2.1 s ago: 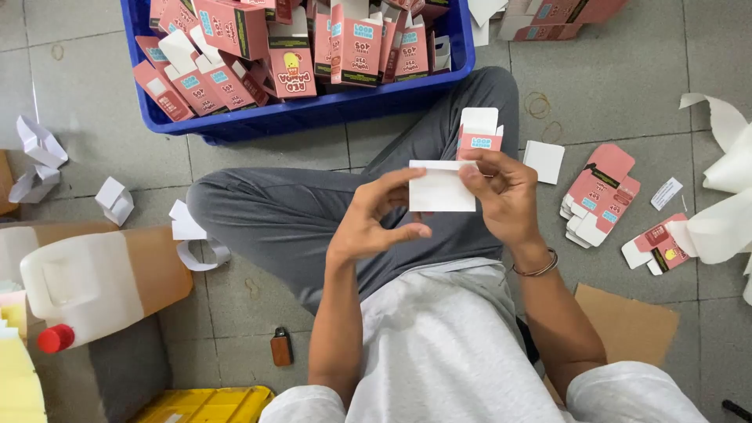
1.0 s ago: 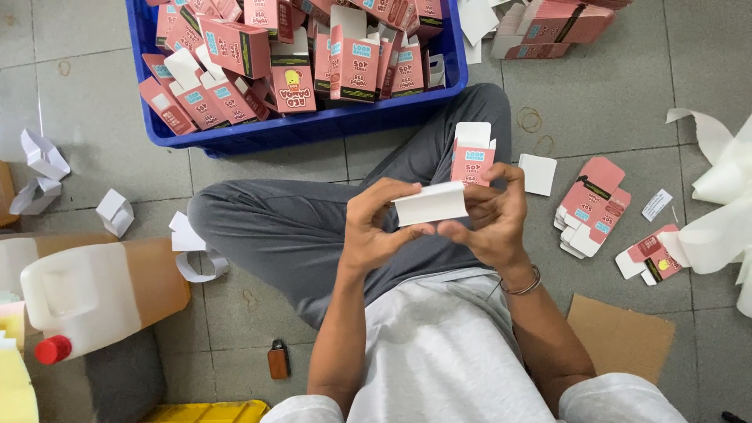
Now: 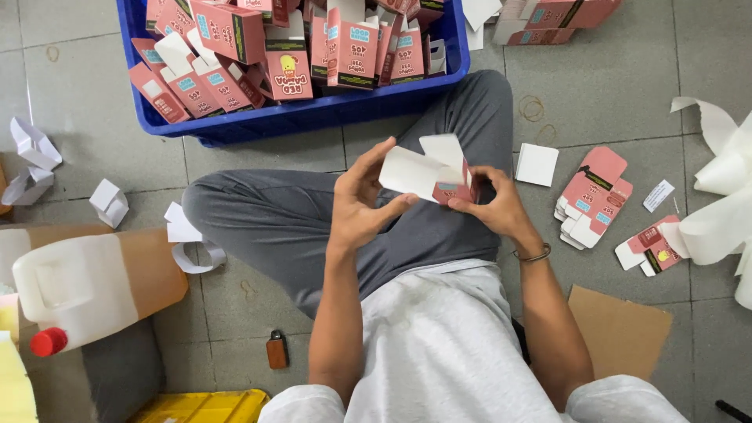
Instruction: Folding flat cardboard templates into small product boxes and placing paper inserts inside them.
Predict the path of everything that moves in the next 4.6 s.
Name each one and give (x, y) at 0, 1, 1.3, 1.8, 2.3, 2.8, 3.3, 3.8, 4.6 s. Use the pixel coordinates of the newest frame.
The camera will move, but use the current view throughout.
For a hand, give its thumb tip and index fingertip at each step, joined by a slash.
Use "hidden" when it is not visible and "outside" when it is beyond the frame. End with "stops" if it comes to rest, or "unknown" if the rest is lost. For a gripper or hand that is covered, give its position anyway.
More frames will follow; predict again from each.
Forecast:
white paper insert: (408, 173) (434, 172) (443, 174) (433, 189) hidden hidden hidden hidden hidden
pink cardboard product box: (451, 179) (448, 175) (445, 171) (429, 191) hidden hidden hidden hidden hidden
pink cardboard box template: (595, 195) (595, 195) (595, 195) (595, 195) (595, 195) (595, 195) (621, 177) (642, 147) (403, 184)
left hand: (419, 198)/(394, 141) (469, 213)/(458, 167) (452, 220)/(436, 171) (409, 218)/(397, 189) outside (385, 129)/(371, 121) (458, 198)/(450, 187) (463, 199)/(453, 184) (407, 243)/(409, 151)
right hand: (448, 208)/(467, 174) (427, 204)/(464, 175) (429, 203)/(466, 172) (412, 233)/(435, 185) (440, 211)/(476, 158) (542, 171)/(591, 164) (572, 194)/(624, 196) (552, 181)/(637, 169) (394, 240)/(447, 155)

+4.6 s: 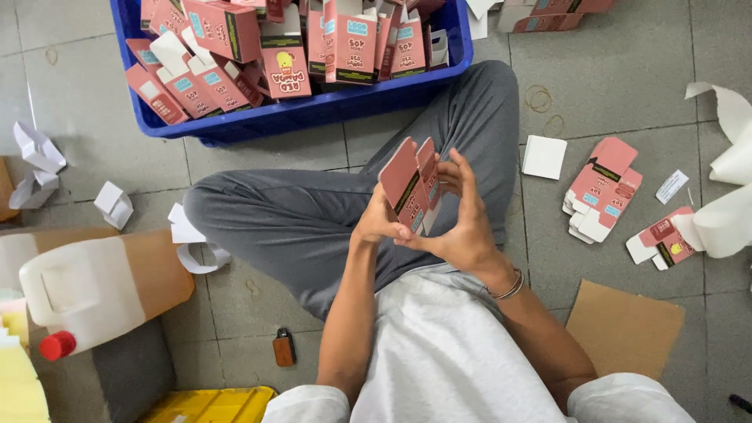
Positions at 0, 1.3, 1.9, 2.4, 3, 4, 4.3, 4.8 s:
pink cardboard box template: (411, 188) (435, 236) (435, 252) (415, 268) (415, 269) (398, 266) (381, 253) (363, 236)
left hand: (412, 242)/(415, 146) (439, 265)/(432, 174) (450, 269)/(428, 203) (450, 279)/(432, 227) (451, 275)/(450, 220) (431, 256)/(423, 181) (430, 249)/(411, 176) (430, 214)/(386, 162)
right hand: (399, 238)/(454, 150) (418, 266)/(440, 163) (428, 276)/(431, 171) (435, 284)/(427, 181) (451, 283)/(442, 206) (436, 255)/(447, 152) (428, 246)/(441, 157) (424, 215)/(459, 165)

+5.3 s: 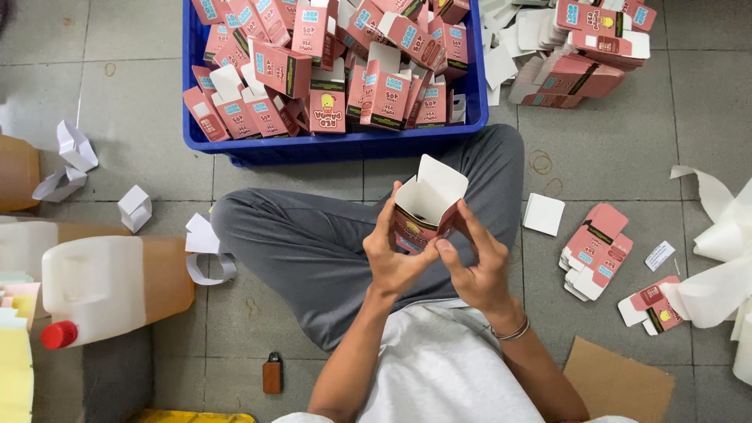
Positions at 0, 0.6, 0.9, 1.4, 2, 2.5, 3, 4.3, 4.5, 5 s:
pink cardboard box template: (424, 214) (440, 240) (439, 254) (439, 276) (444, 282) (444, 275) (440, 275) (435, 266) (435, 266) (441, 270)
left hand: (448, 237)/(402, 191) (434, 254)/(423, 225) (430, 271)/(422, 227) (426, 262)/(425, 236) (427, 260)/(426, 239) (436, 245)/(430, 236) (436, 236)/(434, 225) (438, 235)/(439, 223) (440, 228)/(438, 219) (447, 230)/(449, 223)
right hand: (439, 244)/(458, 204) (446, 246)/(458, 214) (447, 260)/(453, 232) (447, 263)/(450, 236) (449, 259)/(452, 236) (449, 248)/(454, 232) (441, 255)/(452, 226) (436, 250)/(449, 221) (437, 250)/(449, 220) (443, 249)/(456, 223)

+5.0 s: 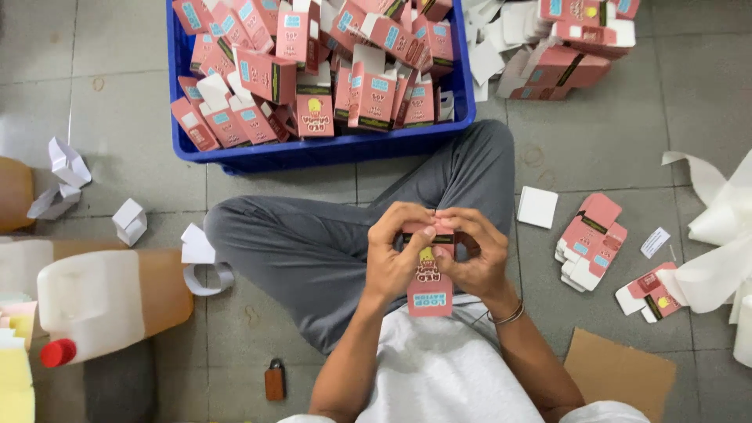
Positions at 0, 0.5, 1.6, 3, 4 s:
pink cardboard box template: (429, 268) (441, 287) (423, 283) (451, 266) (473, 191)
left hand: (433, 227)/(435, 221) (439, 245)/(445, 234) (423, 235)/(416, 228) (434, 277)/(442, 238) (463, 194)/(448, 187)
right hand: (431, 247)/(442, 220) (446, 246)/(452, 229) (410, 271)/(425, 221) (440, 234)/(431, 205) (540, 214)/(554, 213)

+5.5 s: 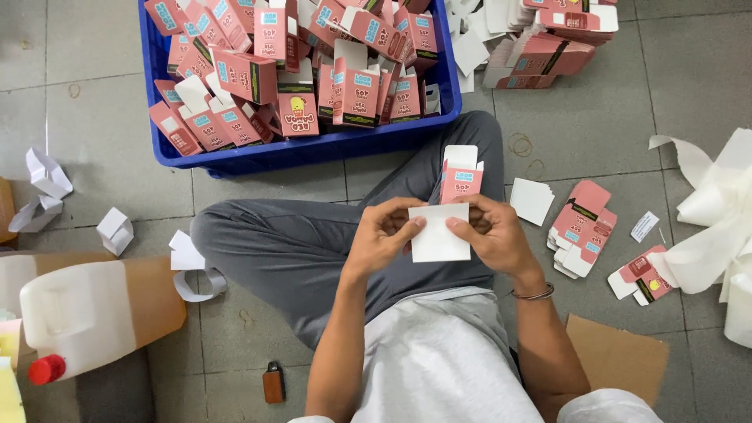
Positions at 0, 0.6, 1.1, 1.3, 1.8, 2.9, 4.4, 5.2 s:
pink cardboard box template: (461, 180) (461, 180) (461, 180) (461, 180) (461, 180) (454, 187) (433, 204) (438, 206)
white paper insert: (439, 233) (441, 241) (444, 236) (440, 231) (436, 226) (395, 223) (425, 209) (437, 211)
left hand: (420, 221)/(425, 207) (416, 229)/(426, 225) (429, 271)/(425, 210) (427, 259)/(426, 234) (427, 237)/(422, 240) (394, 239)/(364, 208) (439, 224)/(436, 179) (442, 221)/(445, 201)
right hand: (452, 222)/(449, 210) (453, 229)/(448, 223) (459, 216)/(452, 206) (462, 219)/(456, 193) (441, 232)/(450, 241) (450, 205)/(481, 173) (418, 232)/(439, 198) (413, 240)/(436, 208)

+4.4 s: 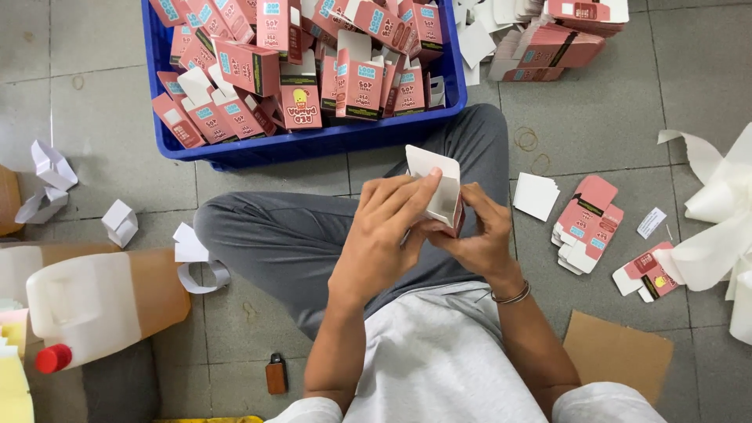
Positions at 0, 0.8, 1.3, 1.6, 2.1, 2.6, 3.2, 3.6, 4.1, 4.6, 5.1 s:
pink cardboard box template: (438, 197) (443, 199) (445, 204) (445, 203) (446, 210) (444, 211) (399, 38) outside outside stops
white paper insert: (430, 202) (443, 205) (448, 210) (451, 206) (453, 212) (452, 201) hidden hidden hidden hidden hidden
left hand: (444, 218)/(442, 172) (448, 215)/(451, 195) (453, 232)/(454, 213) (451, 235)/(448, 201) (457, 254)/(456, 223) (433, 261)/(412, 199) (400, 79)/(381, 64) outside (438, 137)/(437, 123) (450, 202)/(447, 190) (454, 204)/(450, 192)
right hand: (422, 225)/(444, 191) (417, 234)/(441, 201) (422, 232)/(445, 207) (419, 240)/(447, 205) (425, 253)/(446, 220) (437, 228)/(447, 212) (486, 193)/(482, 178) (482, 199)/(478, 181) (513, 197)/(514, 187) (565, 216)/(610, 216) (570, 222)/(613, 221)

